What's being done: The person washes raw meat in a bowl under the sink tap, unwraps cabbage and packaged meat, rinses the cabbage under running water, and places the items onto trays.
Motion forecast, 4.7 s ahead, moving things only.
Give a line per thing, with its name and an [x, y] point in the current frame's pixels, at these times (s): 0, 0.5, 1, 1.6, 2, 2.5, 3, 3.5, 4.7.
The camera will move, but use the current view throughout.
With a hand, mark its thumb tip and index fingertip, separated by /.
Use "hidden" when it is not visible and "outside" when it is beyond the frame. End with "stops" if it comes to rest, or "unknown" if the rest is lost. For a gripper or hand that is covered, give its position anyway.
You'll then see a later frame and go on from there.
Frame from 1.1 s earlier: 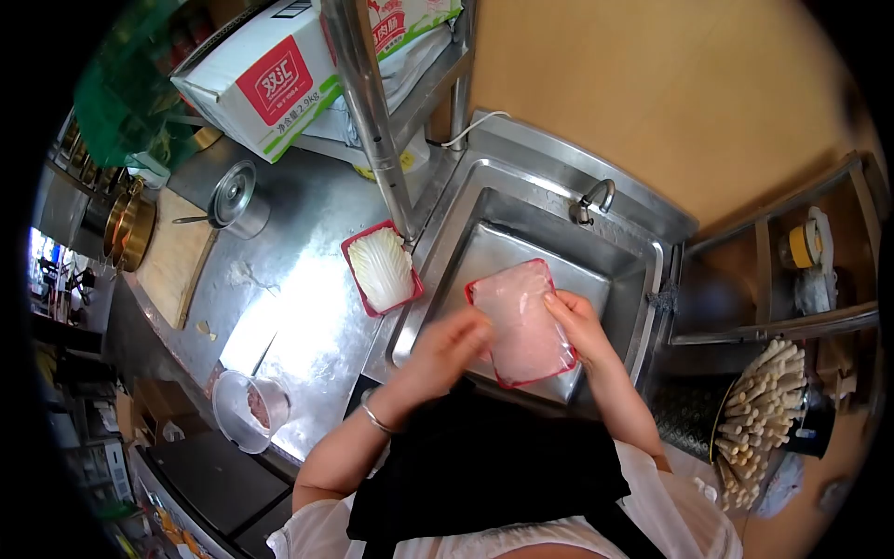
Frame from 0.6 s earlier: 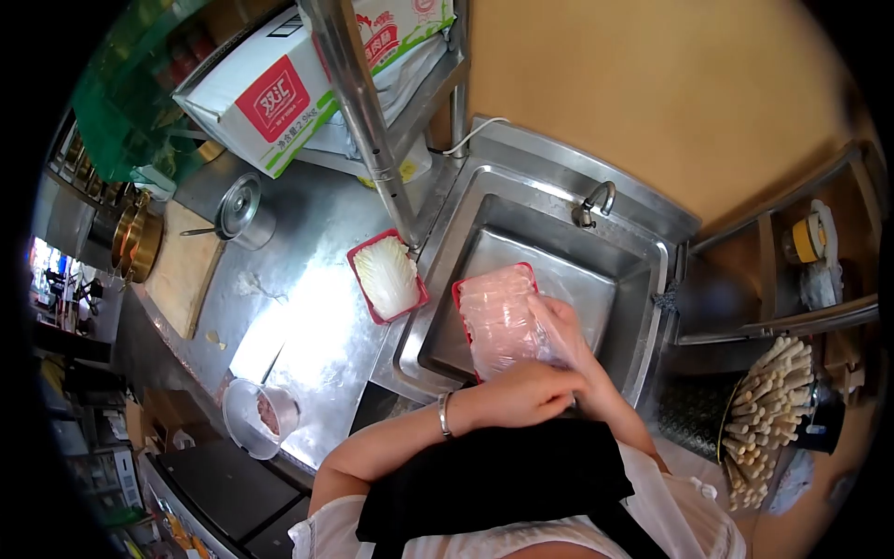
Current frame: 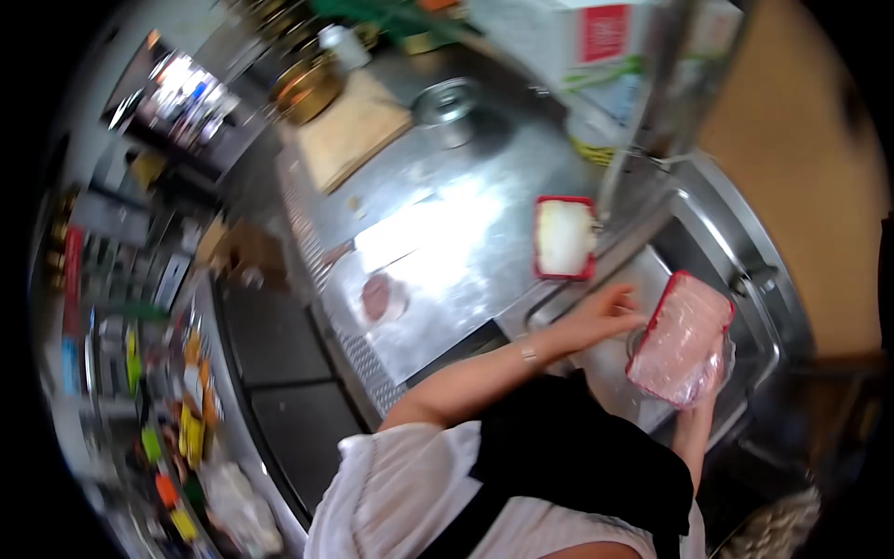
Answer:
red tray of sliced meat: [680, 338] [604, 283] [528, 248] [475, 262] [476, 262] [476, 262] [476, 262] [476, 262] hidden
clear plastic wrap: [687, 375] [635, 360] [589, 350] [674, 393] [672, 374] [651, 343] [455, 216] [424, 173] [584, 489]
crumpled clear plastic film scrap: [418, 173] [418, 173] [418, 173] [418, 173] [418, 173] [418, 173] [418, 173] [428, 168] [583, 485]
left hand: [625, 318]/[623, 295] [561, 260]/[589, 262] [475, 246]/[504, 234] [439, 235]/[430, 238] [547, 272]/[542, 254] [641, 343]/[647, 328] [463, 210]/[459, 205] [424, 173]/[414, 165] [608, 475]/[608, 485]
right hand: [713, 332]/[695, 318] [652, 346]/[644, 344] [616, 370]/[611, 374] [684, 377]/[674, 389] [697, 372]/[689, 370] [655, 342]/[661, 333] [635, 368]/[639, 354] [636, 396]/[638, 390] [581, 498]/[604, 493]

